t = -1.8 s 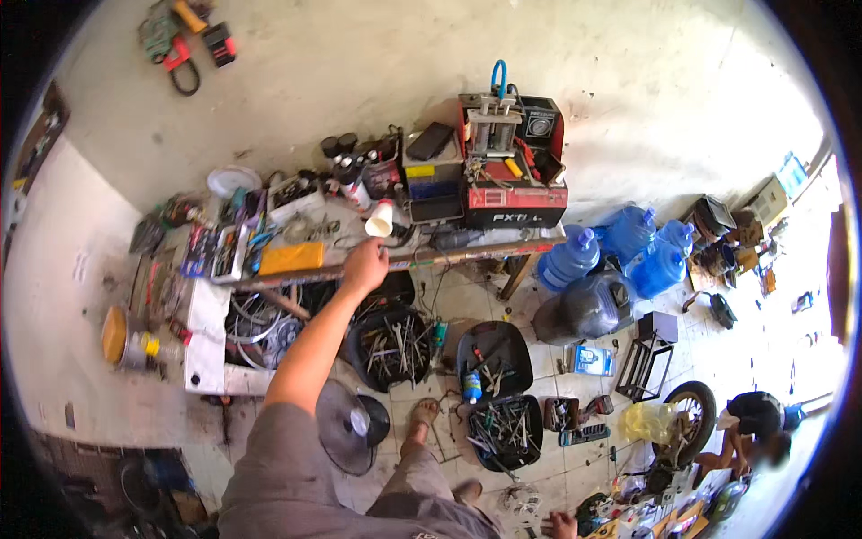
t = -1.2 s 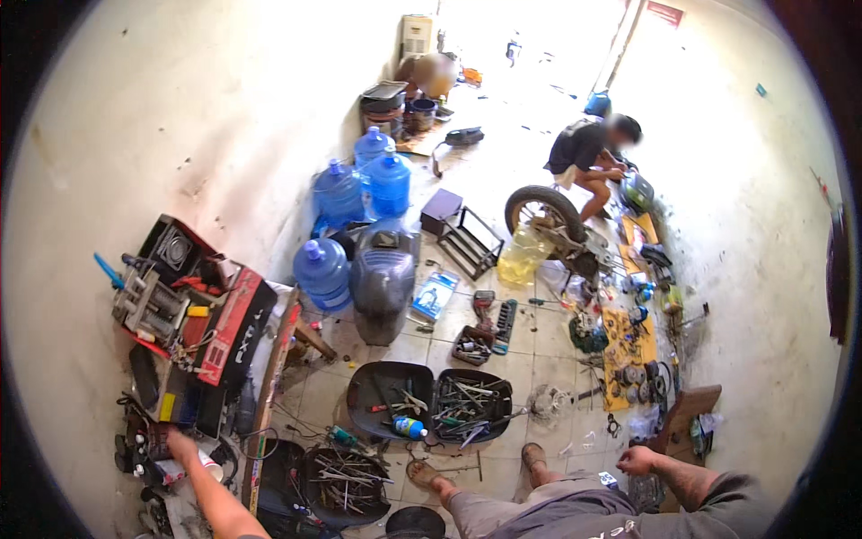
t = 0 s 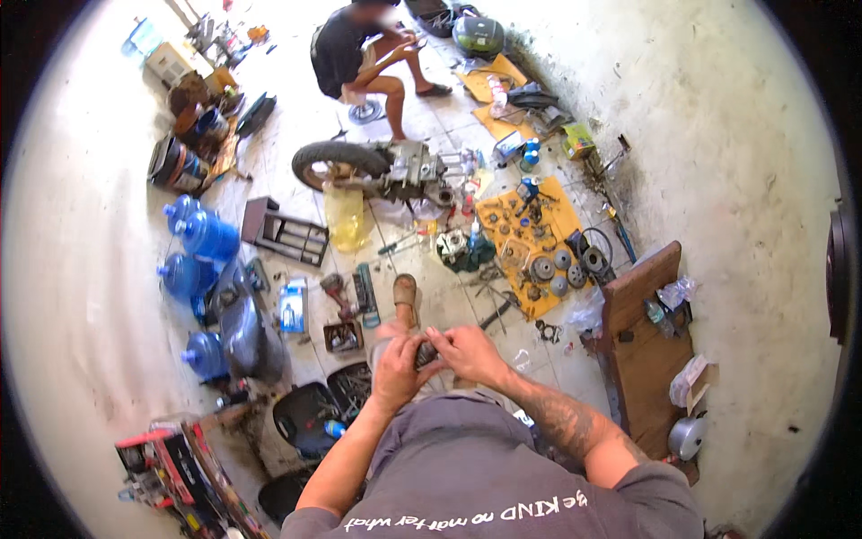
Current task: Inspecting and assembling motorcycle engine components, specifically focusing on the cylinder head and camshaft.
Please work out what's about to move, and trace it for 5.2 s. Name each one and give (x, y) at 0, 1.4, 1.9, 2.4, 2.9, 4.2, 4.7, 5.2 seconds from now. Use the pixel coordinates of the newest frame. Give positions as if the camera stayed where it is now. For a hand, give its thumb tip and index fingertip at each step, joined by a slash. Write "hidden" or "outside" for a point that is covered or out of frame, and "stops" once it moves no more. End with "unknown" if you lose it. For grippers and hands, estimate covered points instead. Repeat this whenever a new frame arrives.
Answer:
small dark brown sealant bottle: (419, 354) (417, 217) (416, 212) (424, 214) (425, 215) (415, 216) stops
bottle cap with applicator swab: (436, 346) (430, 200) (432, 198) (440, 208) stops
left hand: (440, 359)/(425, 335) (424, 222)/(420, 209) stops
right hand: (428, 330)/(444, 352) (435, 204)/(428, 194) (439, 201)/(435, 192) (447, 215)/(446, 203) stops

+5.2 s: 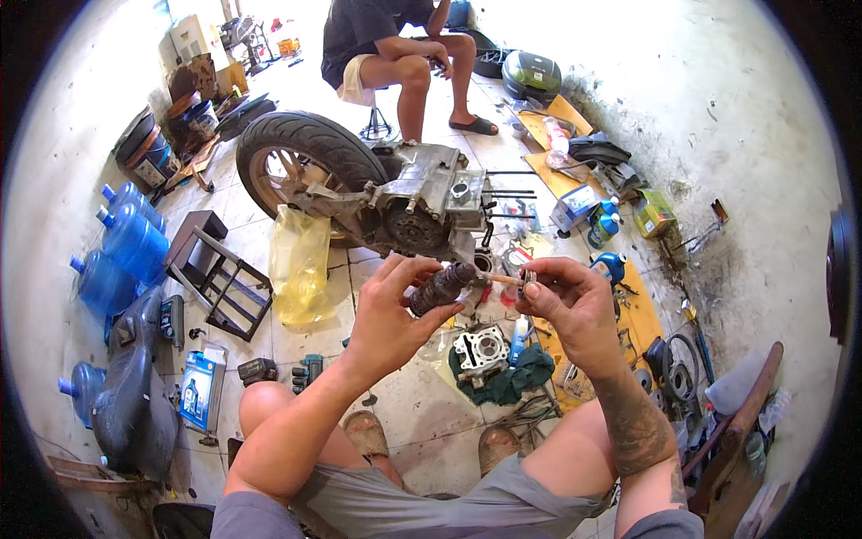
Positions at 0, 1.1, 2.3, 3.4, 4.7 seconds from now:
small dark brown sealant bottle: (439, 288) (443, 285) (437, 283) (413, 373) (427, 396)
bottle cap with applicator swab: (512, 282) (523, 274) (524, 267) (512, 360) (488, 362)
left hand: (455, 308)/(440, 266) (446, 302)/(442, 266) (451, 302)/(435, 260) (400, 389)/(416, 360) (407, 403)/(428, 382)
right hand: (526, 287)/(522, 268) (542, 277)/(537, 261) (555, 254)/(535, 271) (509, 364)/(518, 354) (490, 361)/(496, 350)

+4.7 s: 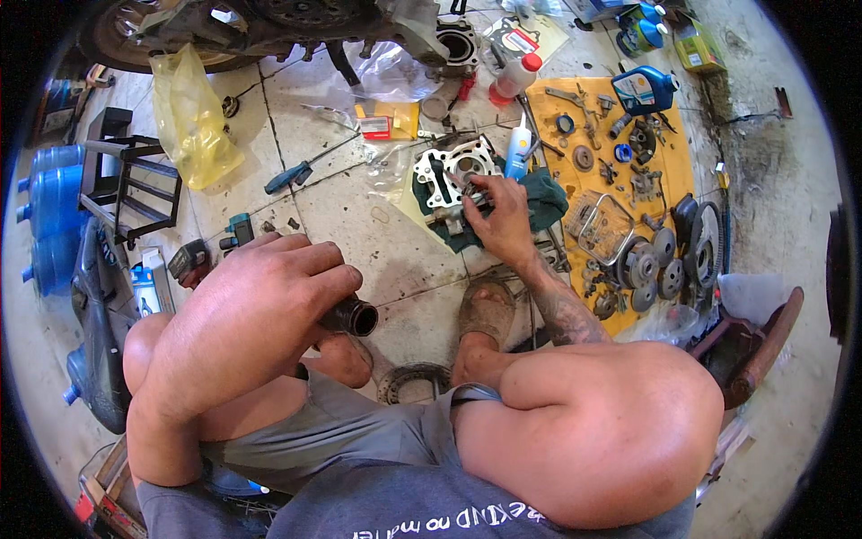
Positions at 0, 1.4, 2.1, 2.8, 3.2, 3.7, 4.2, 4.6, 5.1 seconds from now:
bottle cap with applicator swab: (471, 194) (465, 170) (467, 168) (466, 170) (466, 166) (470, 169) (482, 192) (479, 204) (483, 190)
left hand: (316, 334)/(346, 287) (313, 333)/(336, 290) (311, 333)/(335, 288) (312, 334)/(336, 292) (311, 331)/(335, 289) (312, 329)/(334, 287) (310, 320)/(322, 284) stops
right hand: (475, 192)/(484, 176) (469, 184)/(473, 166) (467, 177)/(466, 156) (466, 172)/(467, 152) (473, 177)/(472, 156) (474, 180)/(473, 159) (480, 199)/(479, 178) (481, 211)/(478, 189) (484, 201)/(482, 177)

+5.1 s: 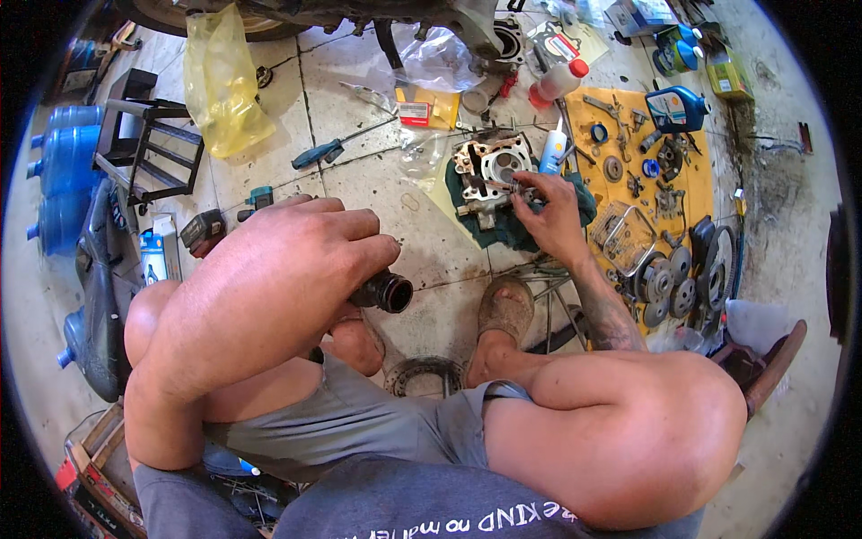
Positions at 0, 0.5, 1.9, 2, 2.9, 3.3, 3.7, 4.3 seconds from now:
bottle cap with applicator swab: (516, 189) (513, 190) (513, 199) (506, 202) (514, 204) (526, 161) (524, 157) (526, 179)
right hand: (516, 200)/(516, 176) (512, 201)/(512, 178) (515, 205)/(514, 184) (510, 209)/(508, 187) (521, 213)/(521, 191) (528, 173)/(530, 151) (528, 172)/(525, 150) (529, 186)/(521, 168)

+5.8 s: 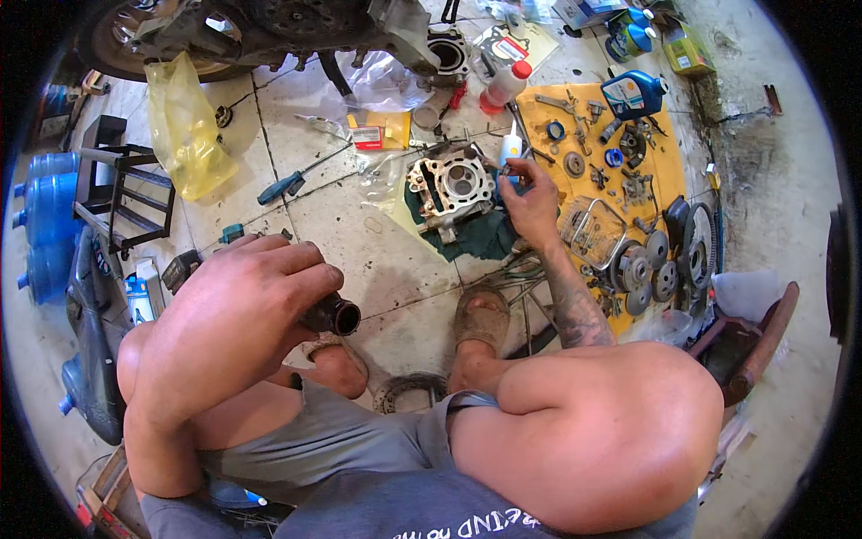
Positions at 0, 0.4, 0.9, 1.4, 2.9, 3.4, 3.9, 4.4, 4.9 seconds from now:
bottle cap with applicator swab: (504, 172) (498, 176) (497, 165) (509, 187) (511, 216) (516, 210) (494, 213) (478, 205) (475, 187)
left hand: (304, 336)/(321, 296) (304, 336)/(322, 296) (305, 337)/(323, 294) (300, 337)/(321, 293) (303, 334)/(314, 300) (302, 340)/(323, 299) (302, 339)/(321, 297) (309, 337)/(333, 298) (317, 339)/(338, 299)
right hand: (495, 182)/(502, 164) (506, 183)/(512, 166) (502, 174)/(505, 155) (510, 192)/(511, 172) (513, 223)/(516, 202) (512, 225)/(515, 205) (502, 223)/(505, 203) (479, 219)/(483, 197) (479, 205)/(482, 184)

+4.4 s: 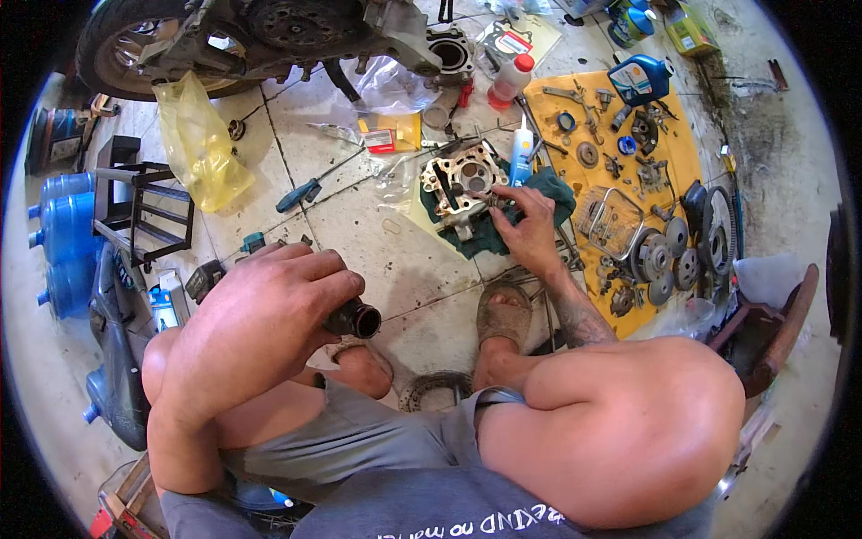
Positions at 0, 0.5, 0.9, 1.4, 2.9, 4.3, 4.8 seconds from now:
bottle cap with applicator swab: (493, 201) (489, 183) (491, 183) (501, 169) (521, 180) (533, 213) (537, 197)
right hand: (495, 214)/(497, 193) (493, 201)/(495, 180) (494, 200)/(495, 179) (499, 181)/(504, 161) (517, 190)/(524, 174) (529, 224)/(535, 204) (535, 209)/(541, 190)

